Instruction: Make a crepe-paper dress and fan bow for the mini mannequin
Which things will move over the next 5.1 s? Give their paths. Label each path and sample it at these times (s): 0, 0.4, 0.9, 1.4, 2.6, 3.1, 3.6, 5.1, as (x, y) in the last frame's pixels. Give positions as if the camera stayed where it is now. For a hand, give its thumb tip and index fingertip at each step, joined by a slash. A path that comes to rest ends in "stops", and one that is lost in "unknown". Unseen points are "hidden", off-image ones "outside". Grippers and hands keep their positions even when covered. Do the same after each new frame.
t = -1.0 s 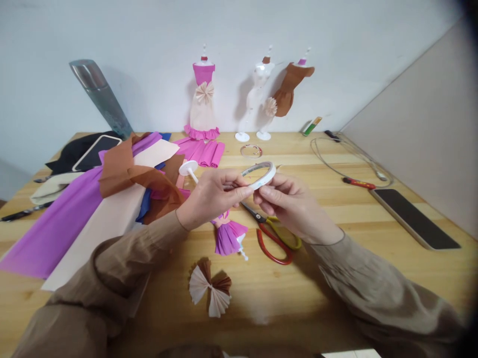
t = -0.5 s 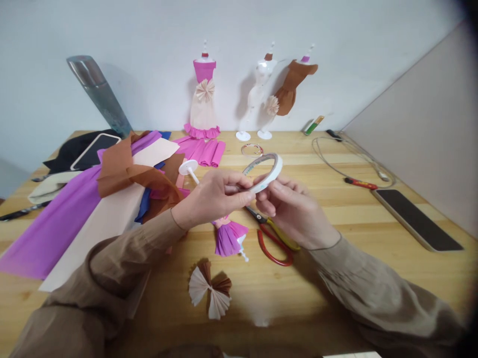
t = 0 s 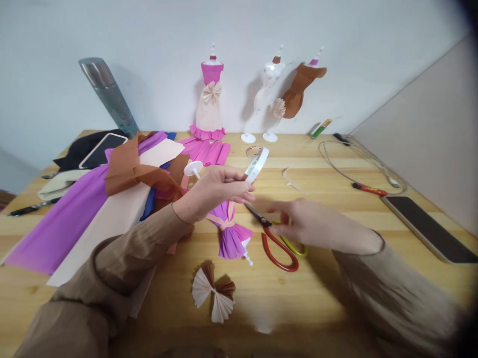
white tape roll: (256, 167) (251, 164) (249, 162) (254, 166) (238, 155) (231, 146) (247, 159) hidden
red and yellow scissors: (276, 238) (288, 222) (301, 211) (293, 205) (280, 217) (280, 213) (267, 233) (264, 255)
left hand: (252, 188)/(254, 191) (252, 183)/(250, 185) (248, 182)/(248, 185) (249, 191)/(249, 196) (244, 178)/(246, 173) (240, 173)/(238, 164) (244, 185)/(255, 168) (251, 183)/(251, 186)
right hand: (269, 225)/(263, 218) (279, 222)/(270, 212) (314, 215)/(270, 212) (303, 201)/(267, 208) (269, 217)/(266, 219) (261, 213)/(264, 208) (273, 229)/(251, 211) (237, 216)/(240, 227)

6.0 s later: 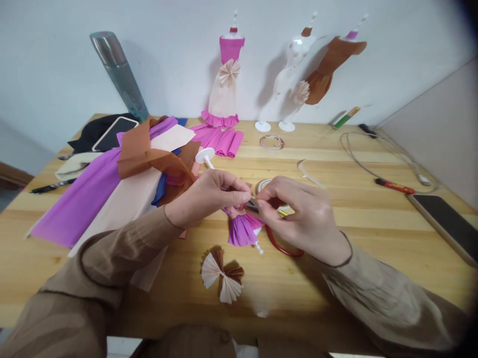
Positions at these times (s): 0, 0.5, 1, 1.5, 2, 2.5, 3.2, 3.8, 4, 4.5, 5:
left hand: (253, 200)/(252, 205) (235, 208)/(231, 210) (238, 208)/(231, 213) (242, 204)/(234, 207) (238, 207)/(237, 209) (238, 207)/(233, 210) (239, 212)/(233, 214) (240, 212)/(234, 216) (236, 208)/(232, 215) (238, 206)/(236, 211) (243, 201)/(237, 208)
right hand: (262, 198)/(264, 212) (259, 208)/(261, 218) (250, 215)/(256, 226) (248, 215)/(252, 224) (253, 210)/(256, 219) (248, 211)/(251, 220) (246, 213)/(249, 222) unknown

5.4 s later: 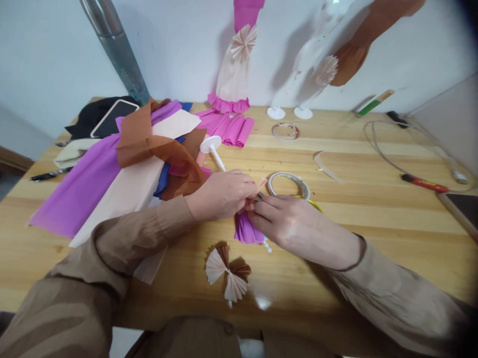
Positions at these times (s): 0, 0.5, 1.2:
left hand: (249, 195)/(245, 202) (244, 191)/(250, 197) (243, 185)/(246, 191)

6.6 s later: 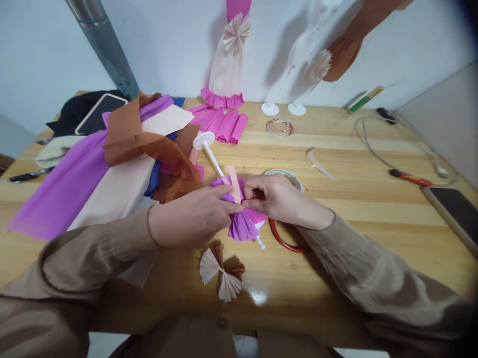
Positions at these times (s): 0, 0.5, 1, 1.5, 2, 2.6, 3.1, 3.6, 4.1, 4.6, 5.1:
white tape roll: (284, 180) (284, 180) (284, 180) (284, 180) (284, 180) (284, 180) (284, 180) (284, 180) (273, 195) (265, 191) (271, 174)
mini mannequin in purple pleated dress: (237, 206) (237, 206) (239, 204) (240, 203) (238, 203) (235, 203) (247, 166) (227, 92) (230, 113) (228, 119) (227, 103)
right hand: (244, 201)/(256, 201) (246, 200)/(255, 203) (252, 199)/(265, 201) (254, 193)/(261, 200) (261, 208)/(256, 202) (262, 212)/(256, 210) (275, 178)/(268, 162) (283, 162)/(269, 141) (261, 184)/(260, 183) (265, 204)/(269, 205) (281, 189)/(279, 191)

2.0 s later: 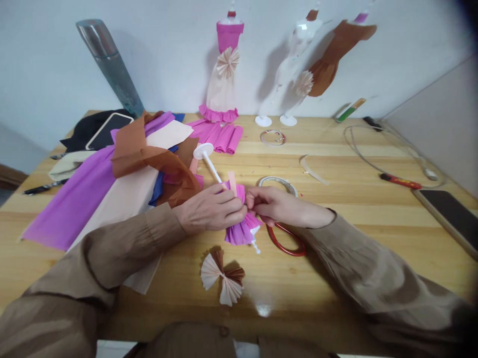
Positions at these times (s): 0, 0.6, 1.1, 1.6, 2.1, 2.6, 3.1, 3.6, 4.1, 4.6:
white tape roll: (277, 187) (277, 187) (277, 187) (277, 187) (268, 201) (262, 198) (267, 182) (270, 177) (265, 176) (266, 175)
mini mannequin in purple pleated dress: (236, 210) (234, 210) (241, 176) (220, 115) (224, 131) (222, 137) (220, 124) (219, 123) (212, 115) (208, 113)
left hand: (238, 212)/(243, 209) (233, 212)/(237, 211) (229, 184)/(240, 167) (234, 121)/(222, 111) (236, 136)/(232, 117) (235, 138)/(231, 125) (231, 127)/(227, 121) (226, 127)/(224, 114) (222, 120)/(216, 106) (220, 116)/(212, 105)
right hand: (258, 214)/(253, 208) (259, 217)/(253, 216) (265, 185)/(259, 172) (270, 171)/(259, 153) (256, 191)/(256, 190) (262, 210)/(266, 210) (276, 195)/(275, 197) (270, 194)/(276, 192) (257, 181)/(247, 182) (239, 190)/(234, 184)

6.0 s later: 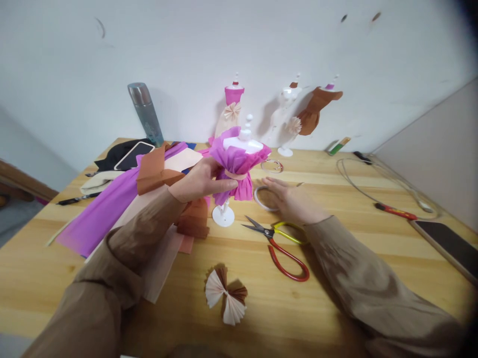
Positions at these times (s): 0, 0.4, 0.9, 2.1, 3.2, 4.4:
mini mannequin in purple pleated dress: (235, 174) (234, 176) (233, 175) (237, 174) hidden (229, 154)
brown and cream paper fan bow: (226, 293) (226, 293) (226, 293) (224, 292) (250, 167) (259, 280)
left hand: (240, 187)/(236, 176) (242, 186)/(231, 181) (241, 181)/(236, 175) (237, 207)/(232, 191) unknown
right hand: (273, 195)/(262, 187) (267, 194)/(265, 195) (262, 199)/(255, 199) (230, 297)/(230, 299) (259, 170)/(257, 178) (263, 273)/(269, 281)

